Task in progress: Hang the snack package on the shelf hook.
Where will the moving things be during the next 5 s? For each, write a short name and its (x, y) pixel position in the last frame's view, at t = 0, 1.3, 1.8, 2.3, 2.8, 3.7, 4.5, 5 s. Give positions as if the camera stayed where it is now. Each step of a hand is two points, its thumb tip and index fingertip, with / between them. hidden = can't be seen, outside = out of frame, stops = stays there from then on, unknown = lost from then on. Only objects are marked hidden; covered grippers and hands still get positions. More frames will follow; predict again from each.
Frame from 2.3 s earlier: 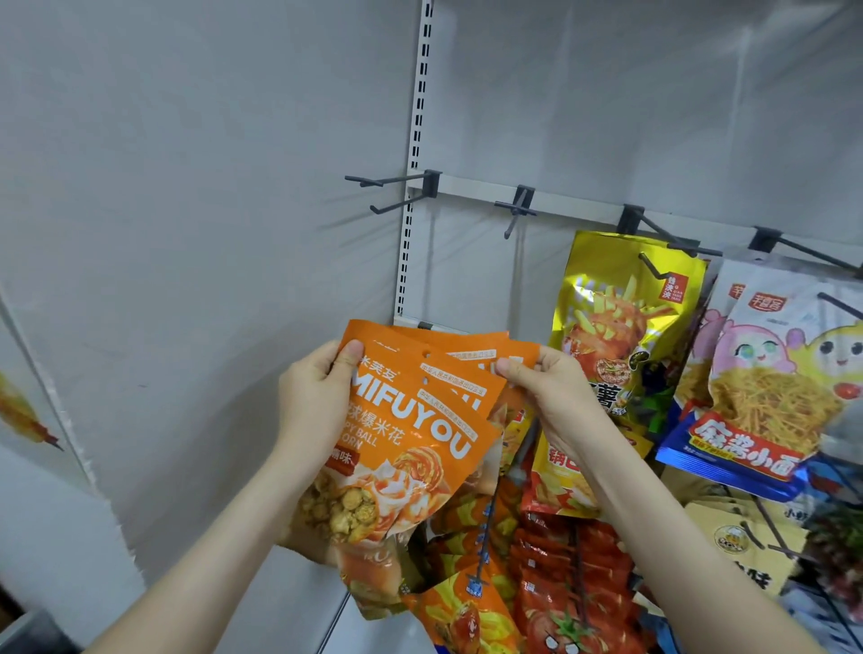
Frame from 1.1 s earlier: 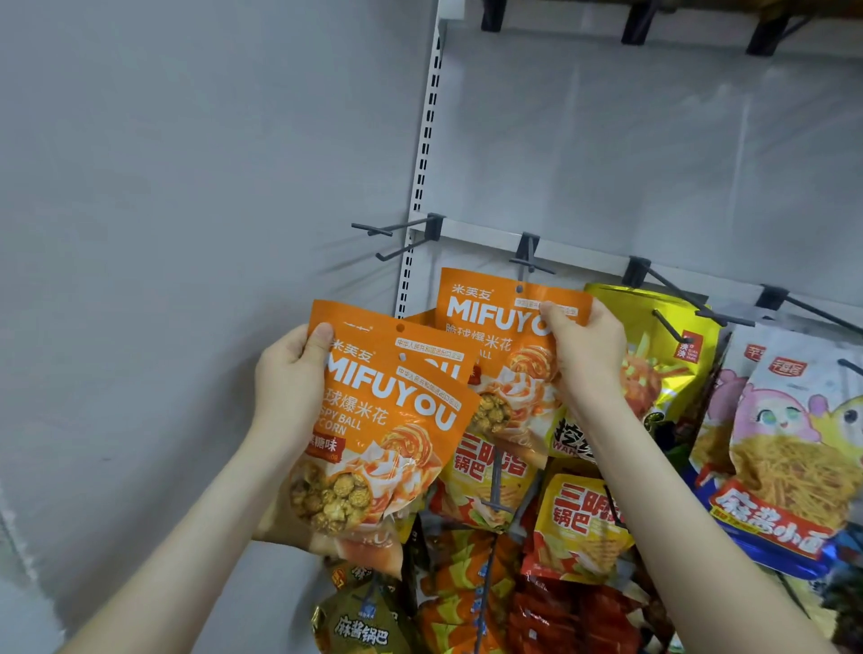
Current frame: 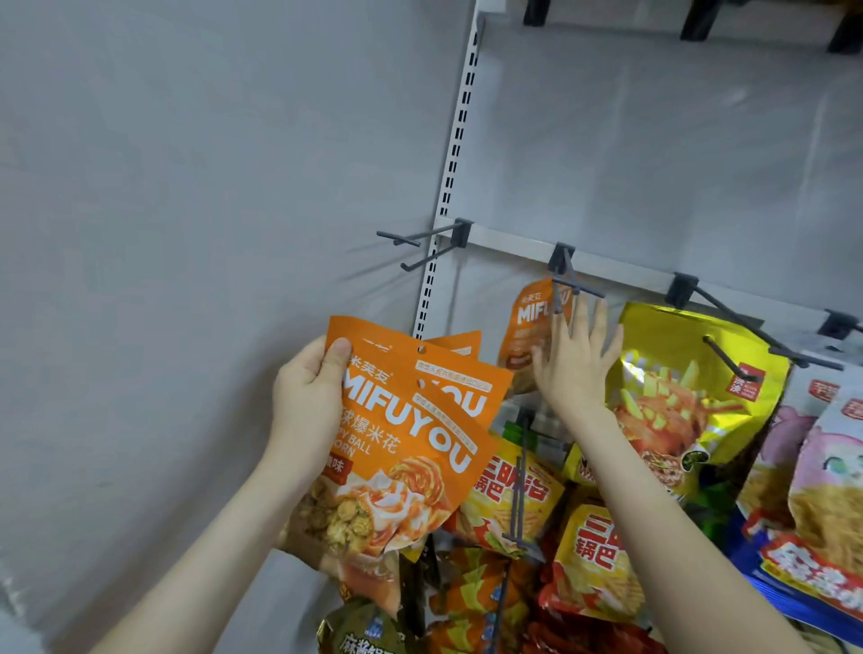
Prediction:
orange MIFUYOU popcorn bag: (537, 337) (570, 379) (570, 379) (570, 379) hidden hidden hidden hidden
orange MIFUYOU popcorn bag: (461, 391) (559, 618) (589, 565) (558, 442) (522, 379) (530, 378) (537, 379) (529, 361)
orange MIFUYOU popcorn bag: (384, 465) (419, 598) (467, 557) (423, 500) (427, 463) (441, 481) (446, 467) (442, 454)
left hand: (339, 335)/(364, 364) (407, 435)/(412, 481) (435, 419)/(439, 466) (387, 370)/(378, 390) (373, 347)/(374, 385) (400, 358)/(398, 393) (404, 344)/(401, 386) (392, 337)/(393, 379)
right hand: (541, 349)/(561, 312) (490, 492)/(481, 487) (519, 441)/(517, 451) (580, 342)/(580, 348) (562, 298)/(558, 296) (567, 298)/(562, 293) (571, 287)/(562, 296) (574, 308)/(581, 292)

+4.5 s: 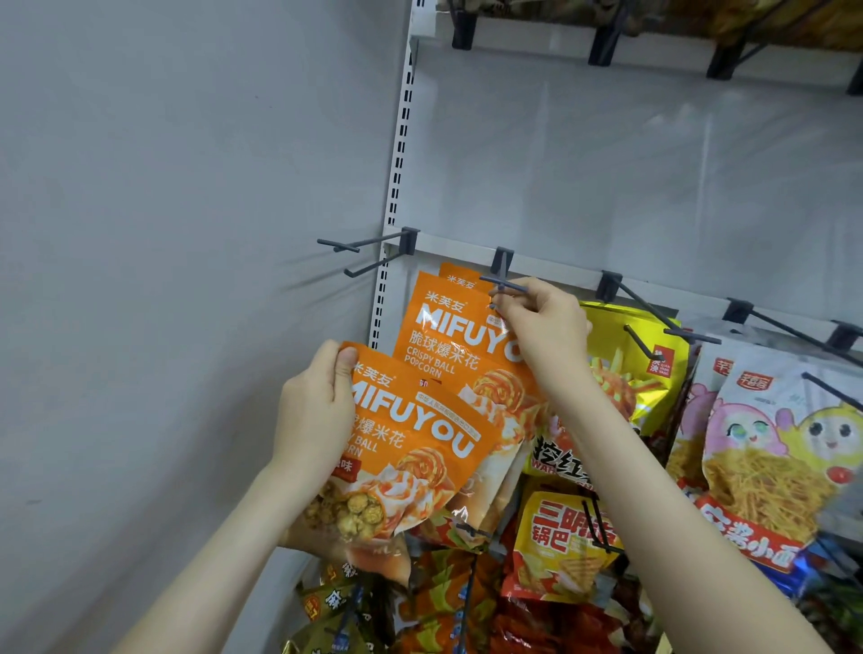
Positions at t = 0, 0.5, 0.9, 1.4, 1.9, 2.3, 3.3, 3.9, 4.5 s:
orange MIFUYOU popcorn bag: (467, 367) (465, 354) (479, 344) (494, 269) (494, 269) (494, 269) hidden hidden hidden
orange MIFUYOU popcorn bag: (391, 458) (387, 446) (376, 438) (408, 423) (466, 381) (468, 390) (485, 346) (471, 400) hidden
left hand: (347, 344)/(346, 385) (335, 338)/(338, 379) (328, 338)/(330, 379) (354, 318)/(357, 360) (423, 274)/(430, 311) (429, 285)/(436, 313) (470, 379)/(470, 327) outside outside
right hand: (502, 285)/(494, 293) (510, 305)/(515, 290) (435, 358)/(468, 306) (455, 316)/(439, 334) (494, 299)/(500, 315) (487, 304)/(493, 293) (494, 359)/(503, 319) outside/(461, 637) outside

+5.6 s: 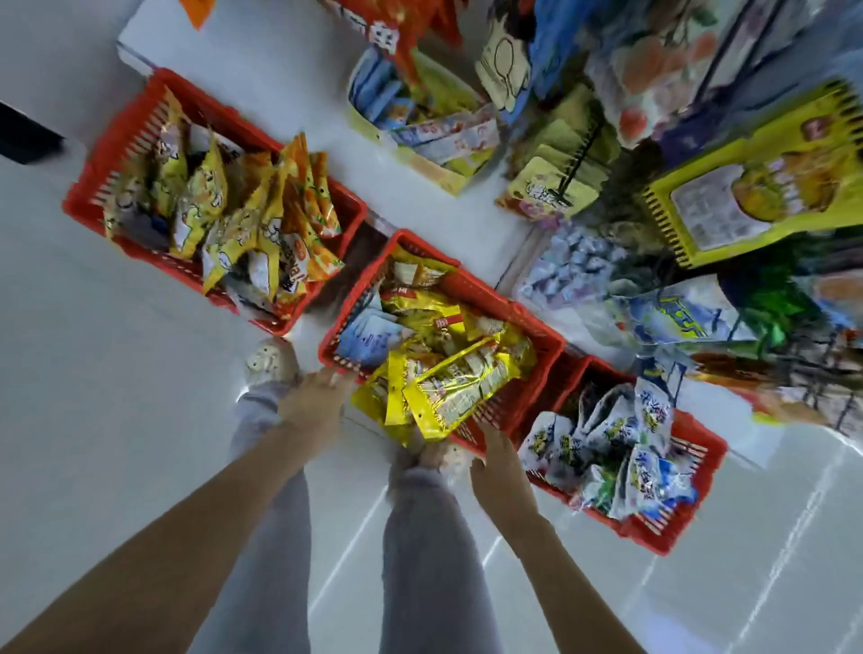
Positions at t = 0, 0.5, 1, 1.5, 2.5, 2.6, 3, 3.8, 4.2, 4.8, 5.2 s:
white and blue chicken snack bags: (556, 452) (556, 452) (556, 452) (601, 452) outside hidden hidden hidden hidden hidden hidden
left hand: (336, 402)/(353, 368) (453, 434)/(447, 392) (431, 412)/(398, 381) (539, 460)/(530, 421) (689, 467)/(655, 471) (745, 490)/(708, 486) unknown
right hand: (479, 460)/(480, 421) (549, 488)/(554, 457) (487, 427)/(501, 395) (571, 495)/(616, 477) (711, 474)/(719, 495) (772, 495)/(784, 509) unknown

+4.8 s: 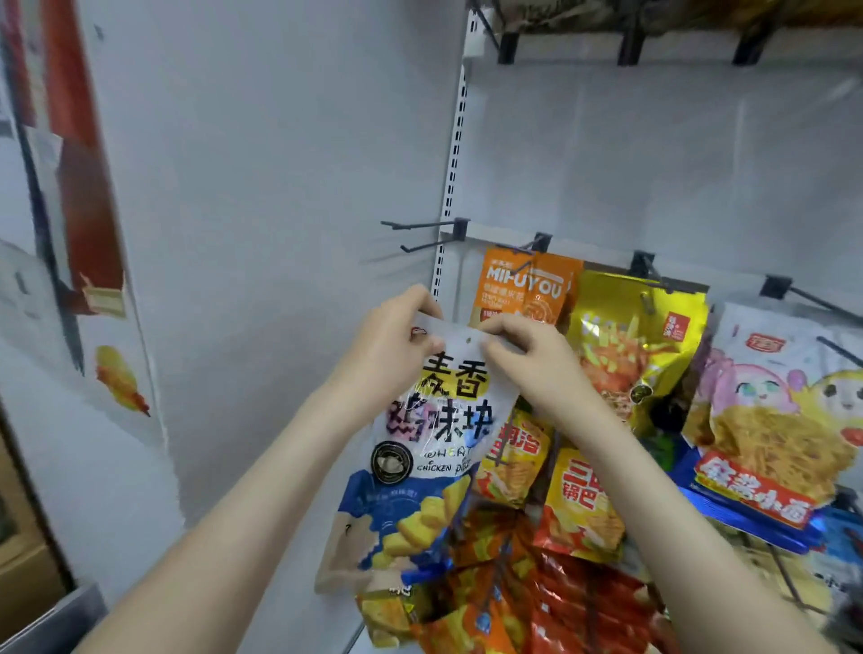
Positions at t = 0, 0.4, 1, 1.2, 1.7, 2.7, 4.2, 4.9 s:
white and blue chicken snack bags: (421, 452) (399, 362) (383, 359) (378, 352) (381, 319) (412, 315) hidden hidden
left hand: (441, 334)/(438, 323) (416, 256)/(406, 260) (384, 268)/(383, 276) (378, 260)/(376, 269) (368, 245)/(365, 256) (403, 282)/(387, 243) outside outside
right hand: (484, 342)/(471, 343) (446, 274)/(441, 286) (425, 267)/(416, 267) (416, 262)/(409, 266) (401, 240)/(399, 240) (431, 241)/(427, 241) outside unknown

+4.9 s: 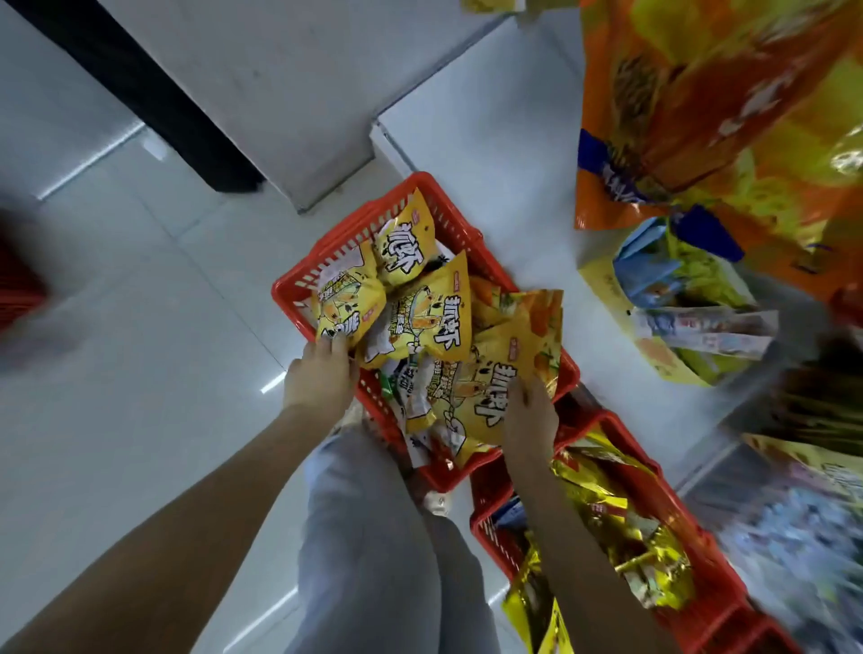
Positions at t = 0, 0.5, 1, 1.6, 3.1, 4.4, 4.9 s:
left hand: (348, 363)/(337, 350) (375, 334)/(368, 350) unknown

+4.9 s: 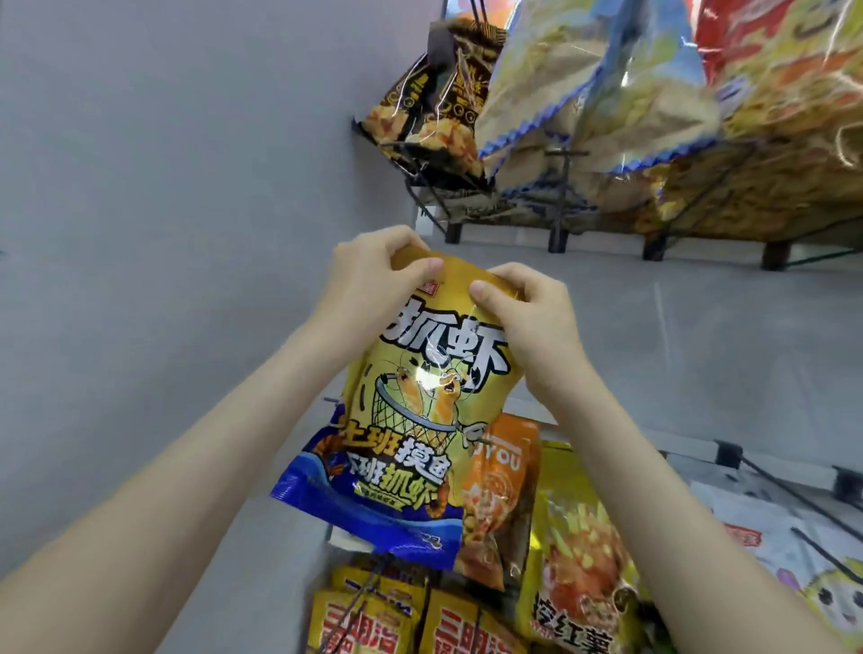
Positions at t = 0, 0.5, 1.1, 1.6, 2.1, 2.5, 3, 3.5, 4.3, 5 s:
yellow and blue shrimp snack bags: (411, 405) (384, 286) (567, 337) outside outside outside outside outside outside outside
left hand: (443, 254)/(434, 259) (414, 228)/(395, 167) (610, 282)/(602, 210) outside outside outside outside outside outside outside
right hand: (469, 283)/(466, 286) (419, 179)/(419, 178) (643, 208)/(639, 219) outside outside outside outside outside outside outside

